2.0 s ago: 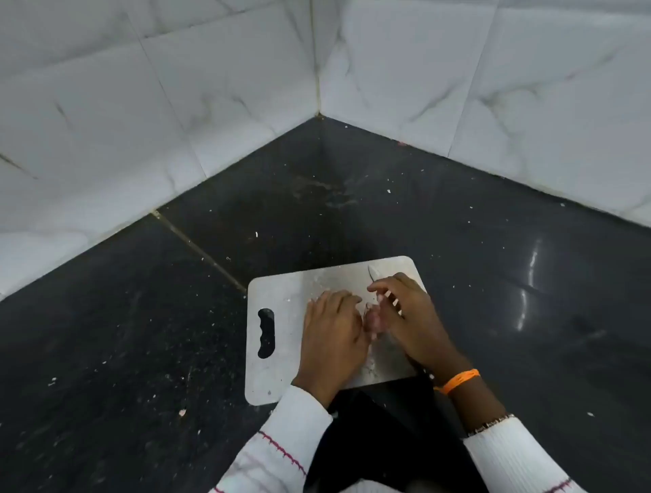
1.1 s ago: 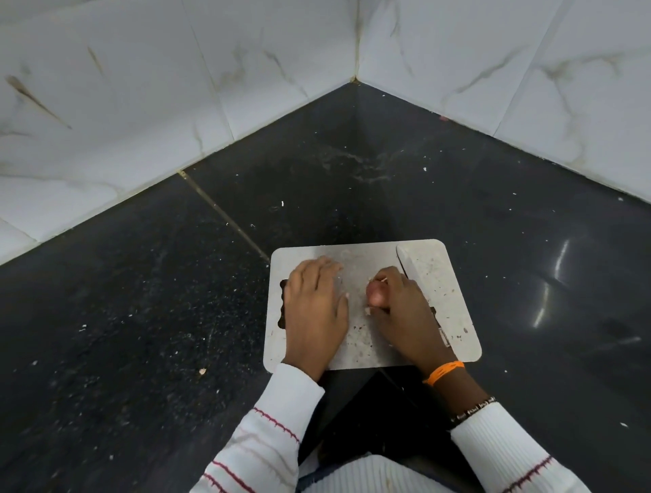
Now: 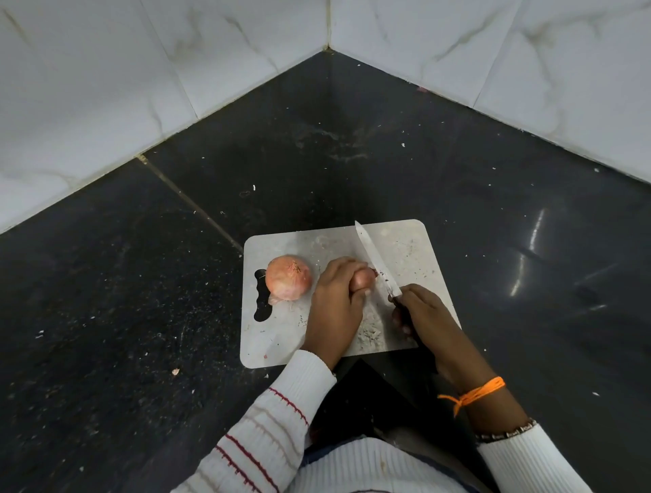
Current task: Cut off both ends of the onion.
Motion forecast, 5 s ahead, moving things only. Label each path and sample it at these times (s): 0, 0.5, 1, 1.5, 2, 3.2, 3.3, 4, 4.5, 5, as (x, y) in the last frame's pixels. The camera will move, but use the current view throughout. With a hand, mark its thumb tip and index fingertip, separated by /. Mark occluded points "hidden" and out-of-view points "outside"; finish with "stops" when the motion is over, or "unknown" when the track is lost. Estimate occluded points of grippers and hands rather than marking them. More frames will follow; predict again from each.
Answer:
black-handled knife: (387, 278) (392, 283) (385, 290) (386, 292) (389, 288) (380, 289) (379, 287) (373, 278) (374, 281) (382, 287)
right hand: (395, 293)/(388, 304) (397, 305)/(393, 286) (391, 305)/(391, 307) (393, 304)/(393, 305) (391, 301)/(391, 315) (392, 322)/(389, 316) (392, 319)/(388, 313) (390, 305)/(384, 298) (389, 298)/(386, 294) (390, 309)/(391, 311)

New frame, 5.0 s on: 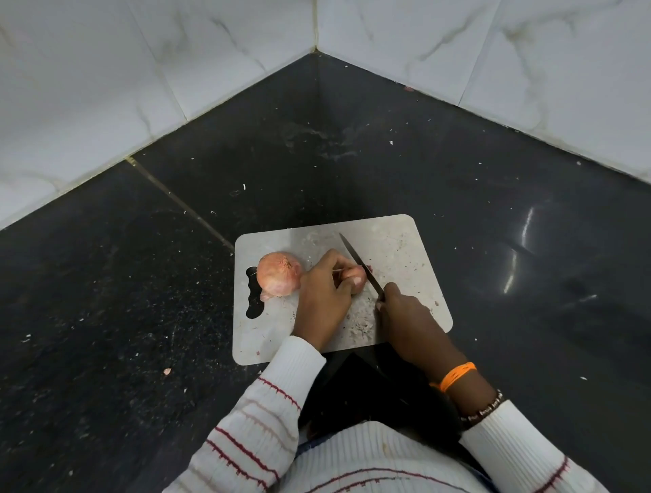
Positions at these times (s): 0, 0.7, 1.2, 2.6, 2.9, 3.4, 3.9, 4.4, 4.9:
small onion: (352, 278) (355, 277) (353, 277) (348, 281) (352, 285) (349, 269) stops
black-handled knife: (371, 278) (376, 281) (369, 283) (381, 254) (382, 258) (368, 280) (366, 281) (361, 277) (356, 265)
left hand: (357, 276)/(356, 267) (353, 286)/(358, 269) (349, 290)/(352, 273) (352, 283)/(351, 271) (348, 295)/(353, 273) (347, 275)/(348, 260) (349, 274)/(349, 266) (341, 277)/(347, 270) (342, 273)/(346, 256)
right hand: (381, 302)/(382, 304) (383, 315)/(382, 303) (381, 310)/(378, 302) (375, 287)/(372, 275) (380, 286)/(372, 283) (372, 301)/(370, 306) (368, 307)/(367, 310) (369, 314)/(365, 308) (369, 300)/(362, 289)

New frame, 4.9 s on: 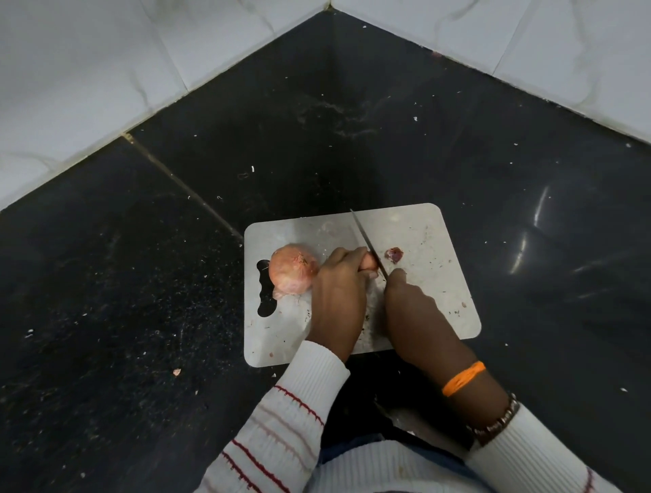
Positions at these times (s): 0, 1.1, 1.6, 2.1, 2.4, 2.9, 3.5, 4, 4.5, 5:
small onion: (367, 261) (366, 269) (368, 270) (371, 276) (368, 278) (366, 282) (364, 278) (366, 267) stops
black-handled knife: (378, 262) (388, 260) (389, 281) (389, 293) (405, 271) (404, 245) (427, 224) (398, 265) (398, 286) (407, 288)
pale onion root end: hidden (380, 265) (380, 265) (380, 265) (380, 265) (383, 270) (395, 265) (399, 273) (404, 282) hidden
left hand: (363, 270)/(368, 252) (368, 279)/(365, 261) (365, 282)/(364, 275) (362, 292)/(374, 268) (365, 289)/(371, 261) (363, 297)/(374, 270) (369, 287)/(365, 260) (354, 254)/(374, 259) (365, 247)/(371, 252) (370, 255)/(375, 256)
right hand: (392, 301)/(385, 289) (395, 283)/(394, 272) (392, 300)/(393, 299) (395, 316)/(393, 311) (414, 289)/(411, 285) (383, 266)/(387, 256) (403, 254)/(409, 249) (395, 277)/(386, 295) (394, 294)/(384, 313) (401, 293)/(394, 308)

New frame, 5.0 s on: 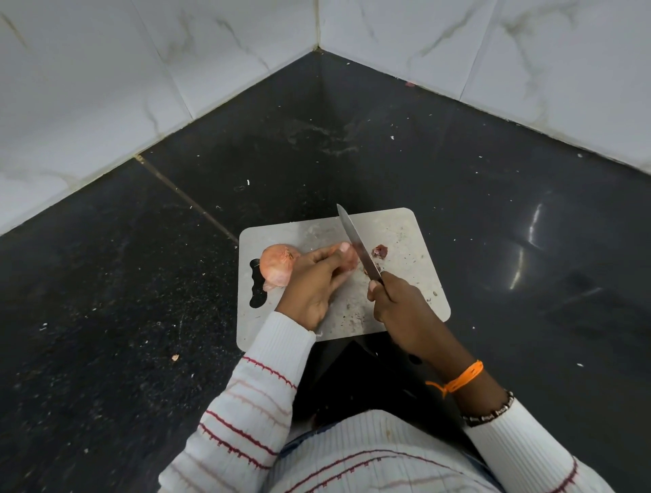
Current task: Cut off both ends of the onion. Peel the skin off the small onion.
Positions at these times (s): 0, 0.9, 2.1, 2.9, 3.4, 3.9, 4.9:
small onion: (346, 258) (364, 264) (367, 269) (389, 259) (386, 263) (374, 260) (374, 265)
black-handled knife: (366, 259) (406, 245) (417, 245) stops
large piece of onion skin: hidden hidden hidden (362, 256) (323, 256) stops
left hand: (347, 248)/(352, 250) (362, 256)/(365, 252) (352, 251)/(366, 255) (349, 251)/(353, 242) (368, 247)/(382, 239) (385, 273)/(377, 243) (379, 279)/(387, 242)
right hand: (372, 277)/(367, 291) (401, 263)/(395, 263) (356, 288)/(363, 254) (397, 257)/(380, 243) (399, 249)/(379, 251) (402, 254)/(395, 253) (386, 265)/(386, 257)

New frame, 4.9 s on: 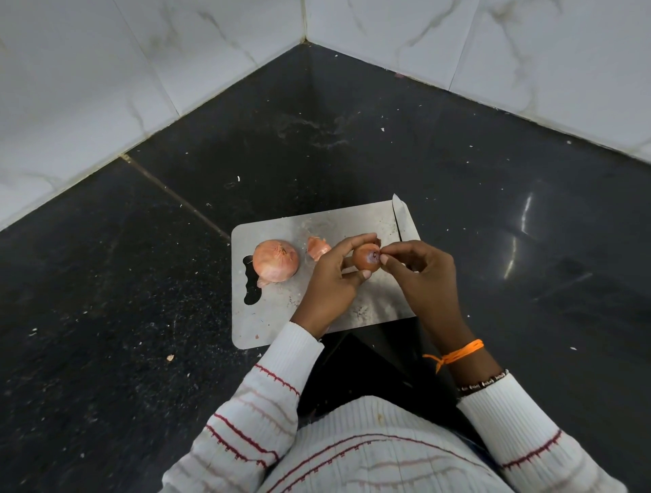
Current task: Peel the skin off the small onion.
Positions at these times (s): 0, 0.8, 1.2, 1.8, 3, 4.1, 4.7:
small onion: (367, 257) (368, 267) (368, 266) (368, 267) (358, 263) stops
left hand: (373, 271)/(380, 234) (378, 278)/(383, 245) (384, 281)/(378, 249) (383, 281)/(377, 250) (371, 278)/(364, 249) (374, 277)/(361, 253) (371, 274)/(355, 249)
right hand: (379, 257)/(380, 249) (383, 261)/(381, 256) (381, 263)/(379, 257) (381, 261)/(377, 257) (369, 259)/(371, 254) (368, 262)/(370, 261) (374, 263)/(375, 264)

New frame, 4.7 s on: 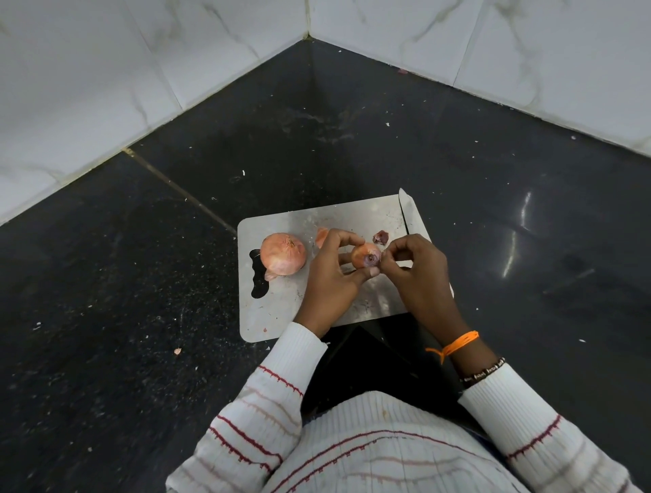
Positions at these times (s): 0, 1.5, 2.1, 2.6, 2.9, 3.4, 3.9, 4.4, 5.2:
left hand: (381, 266)/(366, 241) (365, 251)/(371, 231) (361, 256)/(363, 242) (364, 256)/(363, 248) (365, 258)/(364, 252) (352, 253)/(356, 248) (355, 254)/(357, 250) (347, 258)/(350, 253) (364, 239)/(368, 239)
right hand: (383, 255)/(385, 256) (399, 248)/(385, 242) (378, 254)/(370, 237) (378, 261)/(366, 239) (377, 262)/(364, 241) (381, 259)/(370, 239) (368, 267)/(367, 238) (385, 259)/(373, 233) (366, 267)/(368, 237)

